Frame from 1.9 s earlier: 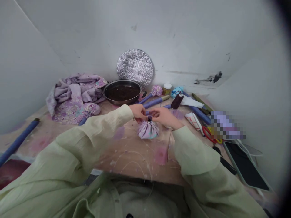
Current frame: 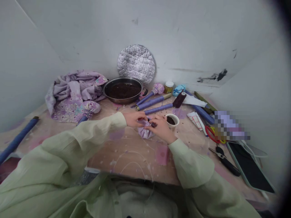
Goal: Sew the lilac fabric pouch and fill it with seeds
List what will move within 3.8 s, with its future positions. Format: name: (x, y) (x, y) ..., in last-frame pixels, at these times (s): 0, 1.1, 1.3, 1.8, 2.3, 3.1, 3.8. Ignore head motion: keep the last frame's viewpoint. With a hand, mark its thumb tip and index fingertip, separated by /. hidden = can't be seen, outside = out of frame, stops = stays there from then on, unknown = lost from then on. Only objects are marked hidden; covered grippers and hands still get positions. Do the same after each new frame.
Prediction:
lilac gathered fabric pouch: (146, 130) (146, 131) (145, 131) (145, 130) (146, 131) (137, 130) (138, 129)
left hand: (143, 126)/(147, 124) (143, 125)/(145, 123) (144, 125)/(145, 124) (142, 120)/(141, 121) (149, 124)/(142, 121) (139, 120)/(140, 119) (139, 125)/(136, 124)
right hand: (144, 127)/(148, 125) (148, 127)/(146, 125) (148, 128)/(145, 126) (143, 129)/(144, 128) (153, 120)/(151, 119) (160, 119)/(156, 120) (166, 122)/(163, 123)

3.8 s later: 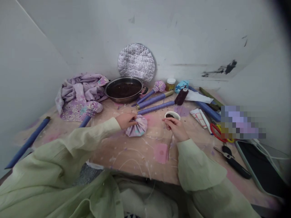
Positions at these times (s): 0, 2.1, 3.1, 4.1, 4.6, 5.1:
lilac gathered fabric pouch: (137, 127) (148, 115) (128, 96) (123, 92) (121, 90) (117, 92)
left hand: (138, 123)/(135, 122) (152, 106)/(150, 108) (122, 82)/(123, 87) unknown
right hand: (165, 120)/(163, 121) (158, 108)/(151, 109) (143, 92)/(134, 98) (149, 84)/(141, 79) (104, 118)/(102, 122) (102, 114)/(94, 115)

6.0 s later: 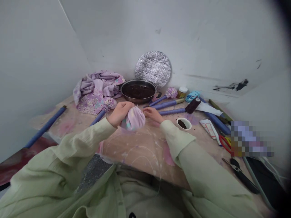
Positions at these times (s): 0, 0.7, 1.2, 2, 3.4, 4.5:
lilac gathered fabric pouch: (134, 119) (140, 134) (165, 126) (163, 128) (168, 121) (168, 121)
white paper funnel with red lines: (207, 128) (207, 128) (207, 128) (207, 128) (204, 116) (180, 116)
left hand: (134, 104)/(129, 111) (142, 121)/(138, 128) (166, 120)/(161, 123) (158, 124)/(159, 119) (169, 112)/(168, 111) (162, 116)/(164, 114)
right hand: (145, 114)/(142, 114) (159, 117)/(157, 118) (182, 116)/(179, 117) (201, 121)/(198, 120) (202, 120)/(204, 115) (177, 114)/(179, 111)

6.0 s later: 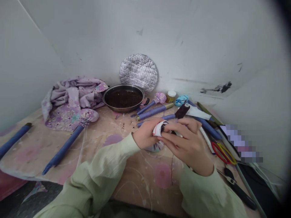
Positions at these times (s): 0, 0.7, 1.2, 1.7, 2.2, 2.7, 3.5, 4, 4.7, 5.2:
lilac gathered fabric pouch: (156, 147) (156, 147) (156, 147) (156, 147) (154, 141) (156, 141) (151, 128) (145, 119) (145, 125) (149, 136)
white paper funnel with red lines: (160, 128) (162, 132) (162, 136) (178, 120) (182, 119) (188, 115) (193, 116) (192, 115) (195, 115) (195, 116)
left hand: (166, 137)/(168, 128) (163, 141)/(166, 134) (163, 146)/(168, 135) (156, 132)/(159, 124) (155, 141)/(151, 141) (163, 136)/(156, 135) (153, 116)/(145, 119) (144, 108)/(144, 113) (143, 104)/(133, 113) (155, 122)/(137, 117)
right hand: (162, 135)/(160, 135) (159, 140)/(158, 136) (158, 141)/(158, 143) (178, 123)/(180, 130) (182, 121)/(187, 130) (189, 117)/(185, 117) (193, 118)/(189, 114) (193, 118)/(188, 114) (196, 120)/(191, 118) (196, 120)/(191, 120)

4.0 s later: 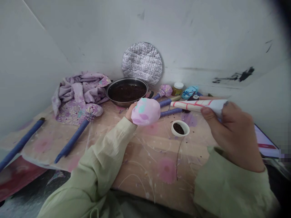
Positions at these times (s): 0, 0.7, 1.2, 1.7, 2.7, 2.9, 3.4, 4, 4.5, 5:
lilac gathered fabric pouch: (146, 112) (145, 118) (148, 128) (152, 127) (154, 135) (154, 135) (159, 134) stops
white paper funnel with red lines: (201, 106) (204, 106) (204, 107) (198, 109) (201, 110) (203, 110) (203, 110) (177, 117) (170, 116) (164, 119)
left hand: (146, 101)/(147, 106) (145, 96)/(135, 106) (158, 114)/(139, 110) (160, 116)/(149, 118) (155, 135)/(153, 130) (155, 134)/(153, 131) (161, 133)/(160, 130) (157, 127)/(153, 123) (156, 121)/(154, 121) (154, 116)/(156, 117)
right hand: (202, 109)/(196, 105) (206, 111)/(200, 110) (206, 112)/(200, 111) (199, 115)/(201, 122) (204, 117)/(208, 126) (207, 118)/(205, 122) (209, 118)/(204, 122) (178, 121)/(185, 130) (170, 120)/(176, 128) (163, 124)/(166, 128)

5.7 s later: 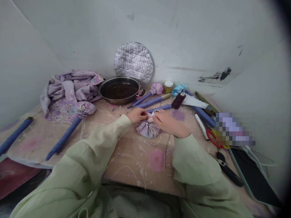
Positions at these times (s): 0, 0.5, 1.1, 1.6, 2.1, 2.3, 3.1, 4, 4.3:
left hand: (149, 118)/(147, 119) (145, 115)/(142, 118) (148, 117)/(146, 118) (144, 112)/(143, 114) (149, 115)/(151, 109) (155, 119)/(155, 115) (149, 115)/(150, 114) (153, 116)/(151, 116) (153, 116)/(150, 116)
right hand: (153, 117)/(154, 122) (154, 114)/(152, 118) (169, 103)/(165, 103) (170, 116)/(168, 115) (157, 122)/(158, 116) (158, 120)/(159, 114) (170, 119)/(174, 115) (163, 129)/(169, 119) (163, 127)/(171, 118)

